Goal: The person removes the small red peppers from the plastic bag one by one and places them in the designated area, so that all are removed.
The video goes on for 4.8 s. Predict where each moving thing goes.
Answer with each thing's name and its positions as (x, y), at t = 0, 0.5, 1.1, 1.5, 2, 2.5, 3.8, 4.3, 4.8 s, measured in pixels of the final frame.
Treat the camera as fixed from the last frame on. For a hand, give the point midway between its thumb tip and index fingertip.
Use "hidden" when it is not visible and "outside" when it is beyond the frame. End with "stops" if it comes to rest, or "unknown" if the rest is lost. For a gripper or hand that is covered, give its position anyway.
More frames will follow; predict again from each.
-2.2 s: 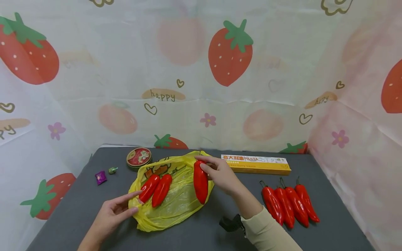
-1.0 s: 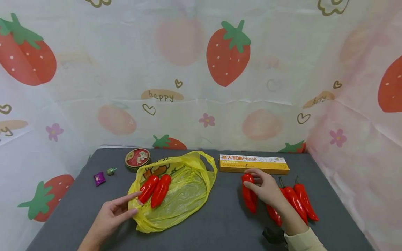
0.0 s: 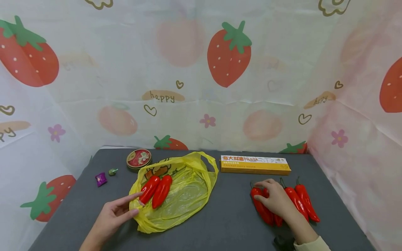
red pepper: (162, 191) (162, 191) (162, 191) (162, 191) (162, 191) (161, 192) (204, 198) (238, 203) (251, 207)
right hand: (248, 187) (240, 181) (211, 174) (192, 172) (171, 170) (162, 176) (198, 178) (225, 183) (236, 188)

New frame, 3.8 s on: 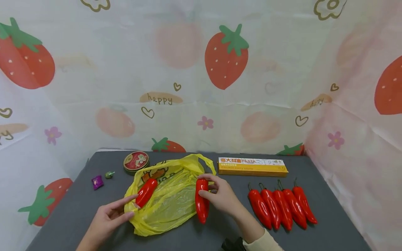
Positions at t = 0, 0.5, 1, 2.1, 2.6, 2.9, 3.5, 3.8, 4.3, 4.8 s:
red pepper: (202, 200) (235, 205) (248, 209) stops
right hand: (196, 180) (223, 185) (234, 190) (225, 183) (202, 180) (191, 179) (172, 175) (164, 174) (153, 175) (149, 180)

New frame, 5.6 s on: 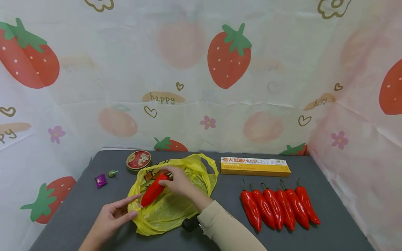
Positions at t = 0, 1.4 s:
red pepper: (155, 190) (236, 210)
right hand: (159, 173) (221, 188)

